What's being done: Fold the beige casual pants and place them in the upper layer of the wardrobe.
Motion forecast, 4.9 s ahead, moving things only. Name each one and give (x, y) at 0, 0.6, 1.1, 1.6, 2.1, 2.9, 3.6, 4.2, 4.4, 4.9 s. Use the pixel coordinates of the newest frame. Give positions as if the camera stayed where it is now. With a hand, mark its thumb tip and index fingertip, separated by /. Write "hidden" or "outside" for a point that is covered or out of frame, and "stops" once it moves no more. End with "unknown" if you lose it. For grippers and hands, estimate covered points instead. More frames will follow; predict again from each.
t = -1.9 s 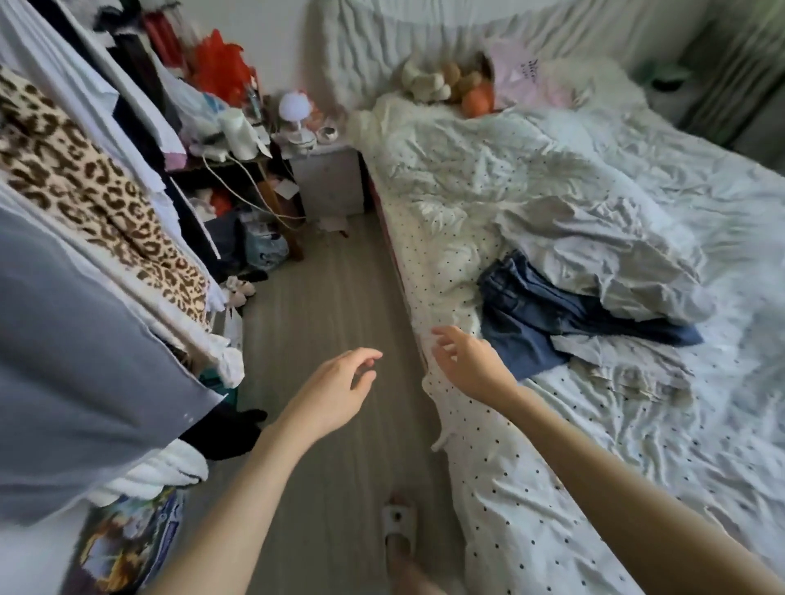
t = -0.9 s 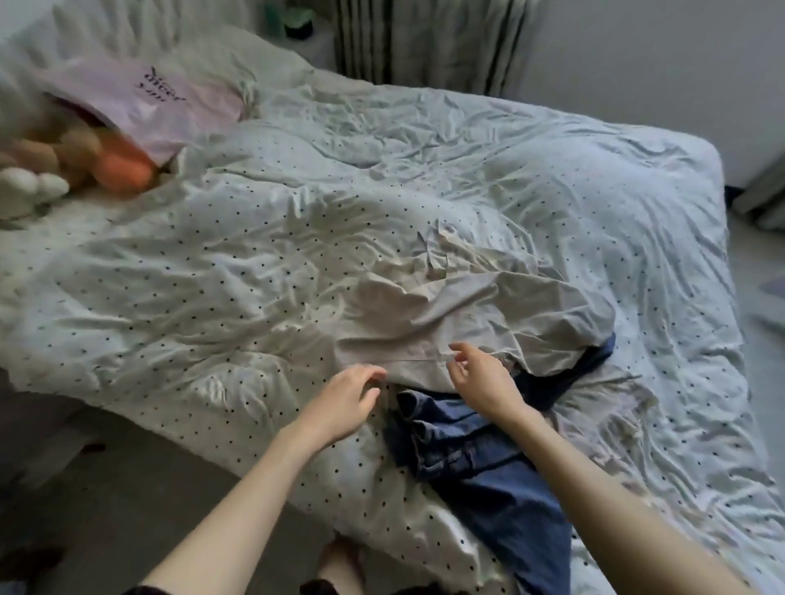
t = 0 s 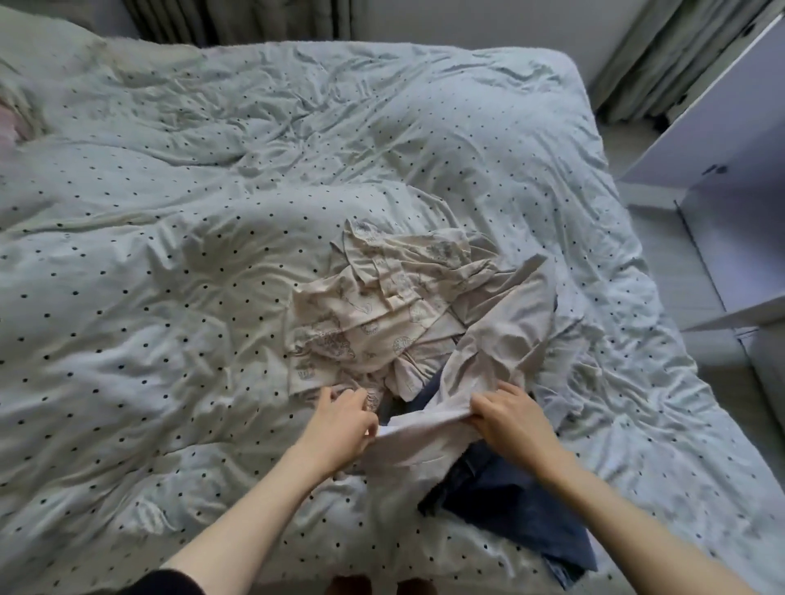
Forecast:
beige casual pants: (478, 374) (490, 397) (471, 410) (495, 412) (504, 410) (482, 385) (502, 398) (528, 417) (607, 411) outside
cream patterned garment: (374, 313) (374, 313) (374, 313) (374, 313) (372, 328) (347, 332) (372, 333) (372, 333) (372, 333) hidden
left hand: (376, 423)/(378, 420) (426, 493)/(427, 503) (476, 385)/(447, 358) (491, 468)/(519, 479) (487, 373)/(509, 320) (393, 348)/(398, 317) (499, 354)/(512, 313) (545, 342)/(548, 326) (672, 360)/(685, 298) outside
right hand: (476, 436)/(484, 427) (518, 399)/(530, 365) (511, 418)/(493, 416) (561, 360)/(567, 363) (541, 413)/(562, 423) (475, 269)/(510, 234) (601, 385)/(601, 390) (649, 386)/(638, 341) outside unknown

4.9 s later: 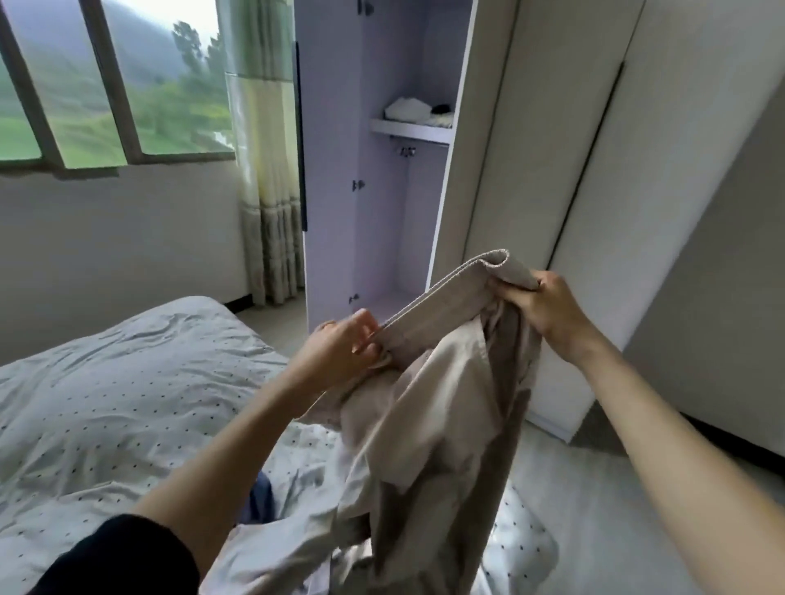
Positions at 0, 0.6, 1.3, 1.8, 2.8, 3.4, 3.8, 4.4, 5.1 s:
beige casual pants: (423, 442) (561, 324) (723, 185) outside outside outside outside outside outside
left hand: (377, 345)/(373, 333) (543, 216)/(545, 210) (780, 0)/outside outside outside outside/(759, 299) (780, 304)/(768, 310) (762, 289)/(764, 284) outside
right hand: (485, 286)/(492, 287) (673, 221)/(683, 211) outside outside outside outside outside outside outside

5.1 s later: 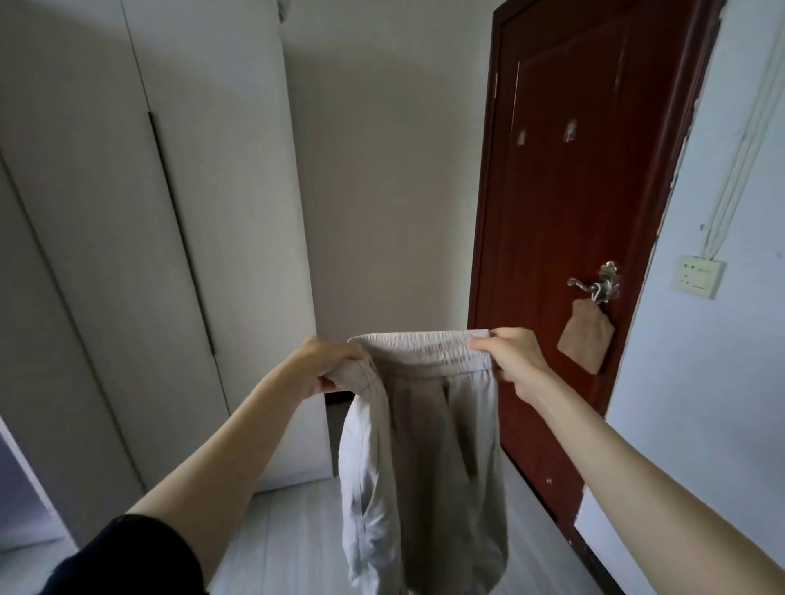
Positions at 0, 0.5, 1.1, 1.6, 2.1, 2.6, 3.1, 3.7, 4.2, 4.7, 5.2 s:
beige casual pants: (423, 460) (412, 499) (419, 410) (404, 284) (382, 272) (327, 290) (109, 360) hidden hidden hidden hidden
left hand: (363, 359)/(350, 357) (388, 364)/(386, 364) (371, 327)/(354, 273) (369, 140)/(356, 136) (337, 138)/(331, 140) (270, 182)/(259, 167) outside unknown
right hand: (465, 344)/(473, 353) (395, 383)/(388, 367) (465, 284)/(450, 258) (469, 122)/(459, 114) (435, 134)/(428, 123) (359, 174)/(355, 157) outside unknown

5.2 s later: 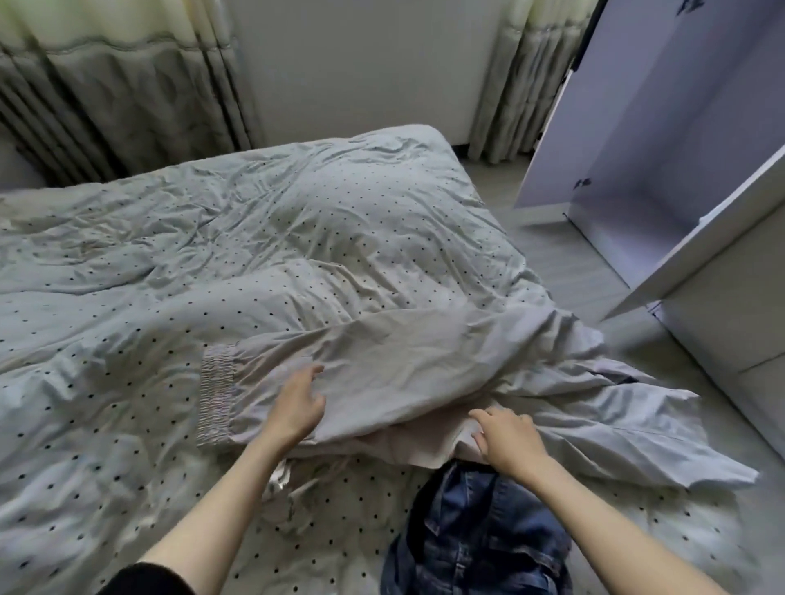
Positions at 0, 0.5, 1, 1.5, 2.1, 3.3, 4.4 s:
beige casual pants: (460, 386) (444, 381) (452, 387) (464, 381) (491, 376) (477, 399) (461, 397)
left hand: (318, 393)/(320, 366) (552, 375)/(559, 372) (523, 383)/(533, 379) (566, 346)/(555, 352) (586, 329)/(585, 328) (587, 469)/(601, 446) (551, 459)/(559, 441)
right hand: (471, 426)/(469, 407) (617, 370)/(607, 360) (589, 360)/(580, 359) (621, 360)/(613, 350) (707, 319)/(695, 318) (712, 436)/(703, 451) (681, 449)/(687, 425)

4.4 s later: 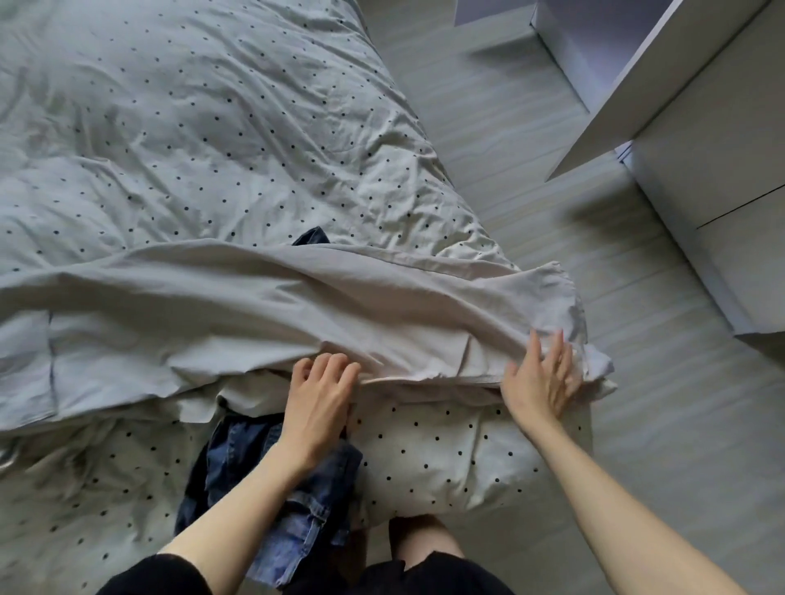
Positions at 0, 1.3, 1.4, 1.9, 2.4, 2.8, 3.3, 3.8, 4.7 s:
beige casual pants: (264, 325) (269, 321) (269, 321) (219, 329) (247, 322) (369, 312) (339, 323) (337, 325) (404, 315)
left hand: (333, 399)/(348, 377) (53, 396)/(41, 360) outside outside outside (246, 344)/(255, 321) (126, 338)/(115, 319) (130, 329)/(122, 328) (381, 312)/(387, 287)
right hand: (516, 362)/(534, 331) (148, 395)/(143, 358) (89, 403)/(87, 362) (12, 401)/outside (54, 345)/(61, 326) (263, 304)/(259, 298) (208, 361)/(223, 319) (187, 371)/(207, 322) (410, 291)/(400, 293)

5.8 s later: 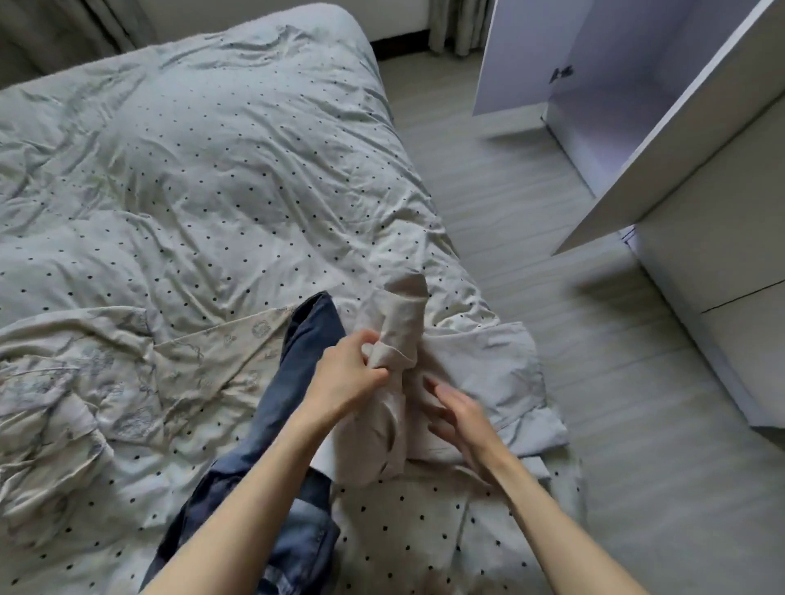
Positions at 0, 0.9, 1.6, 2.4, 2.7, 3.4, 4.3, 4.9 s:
beige casual pants: (417, 393) (466, 390) (465, 384) (446, 402) (448, 395) (472, 395) (462, 405) (489, 392)
left hand: (382, 370)/(390, 345) (435, 437)/(422, 389) (429, 433)/(412, 380) (398, 419)/(384, 393) (420, 407)/(416, 374) (481, 470)/(485, 430) (438, 371)/(481, 365) (450, 388)/(466, 374)
right hand: (432, 388)/(419, 377) (530, 395)/(522, 360) (446, 438)/(454, 393) (441, 423)/(446, 370) (433, 406)/(431, 365) (472, 395)/(480, 362) (470, 401)/(485, 366) (483, 432)/(504, 393)

